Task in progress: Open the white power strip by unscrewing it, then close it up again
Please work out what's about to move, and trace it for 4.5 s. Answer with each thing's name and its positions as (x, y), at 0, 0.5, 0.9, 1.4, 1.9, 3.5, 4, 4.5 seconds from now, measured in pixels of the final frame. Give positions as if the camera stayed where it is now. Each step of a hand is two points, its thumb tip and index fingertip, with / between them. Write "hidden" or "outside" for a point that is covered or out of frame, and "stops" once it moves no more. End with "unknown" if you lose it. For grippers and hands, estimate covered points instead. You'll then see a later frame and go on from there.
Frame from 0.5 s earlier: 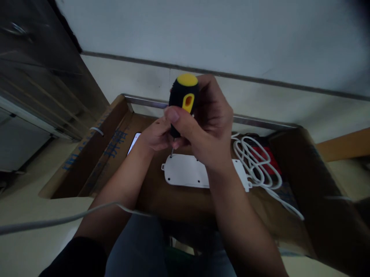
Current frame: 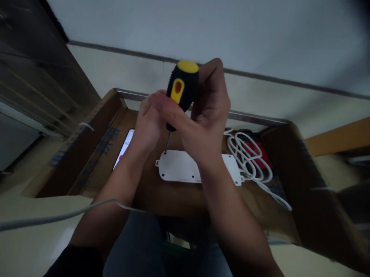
black and yellow screwdriver: (179, 95) (177, 97) (178, 103) (186, 102) (185, 118) (173, 87) (158, 80) (179, 82)
right hand: (143, 88)/(190, 98) (149, 105)/(161, 72) (142, 98)/(162, 84) (162, 97)/(174, 83) (169, 73)/(182, 95) (136, 43)/(155, 89) (126, 23)/(147, 85) (167, 33)/(170, 87)

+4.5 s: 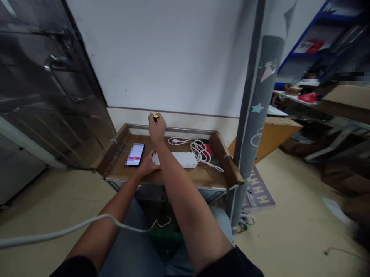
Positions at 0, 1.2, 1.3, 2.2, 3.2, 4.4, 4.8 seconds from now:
black and yellow screwdriver: (156, 120) (156, 120) (156, 120) hidden (159, 127) (155, 130) (154, 128)

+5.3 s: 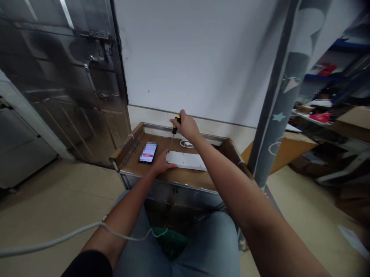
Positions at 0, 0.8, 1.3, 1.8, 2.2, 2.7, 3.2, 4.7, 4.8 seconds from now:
black and yellow screwdriver: (176, 127) (195, 120) (228, 140) (227, 141) (225, 140) (218, 140) (213, 144) (224, 137) (223, 137)
right hand: (172, 120)/(177, 118) (196, 109)/(200, 120) (227, 132)/(232, 137) (226, 134)/(231, 134) (220, 133)/(227, 137) (213, 136)/(218, 143) (206, 141)/(213, 146) (222, 131)/(219, 133) (220, 130)/(221, 134)

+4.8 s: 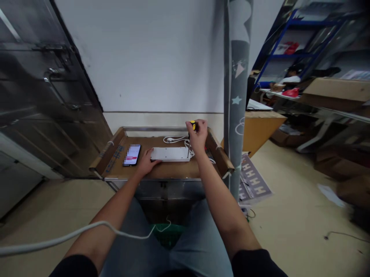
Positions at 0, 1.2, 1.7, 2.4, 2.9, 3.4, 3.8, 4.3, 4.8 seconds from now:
black and yellow screwdriver: (193, 128) hidden (198, 127) (195, 131) (201, 128) (196, 136) (195, 136) (195, 139) (202, 126)

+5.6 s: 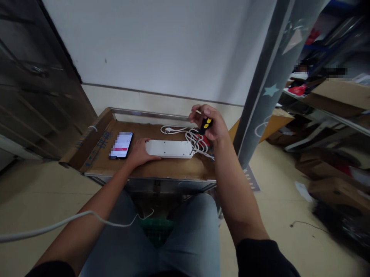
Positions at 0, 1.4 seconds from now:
black and yellow screwdriver: (204, 127) (211, 118)

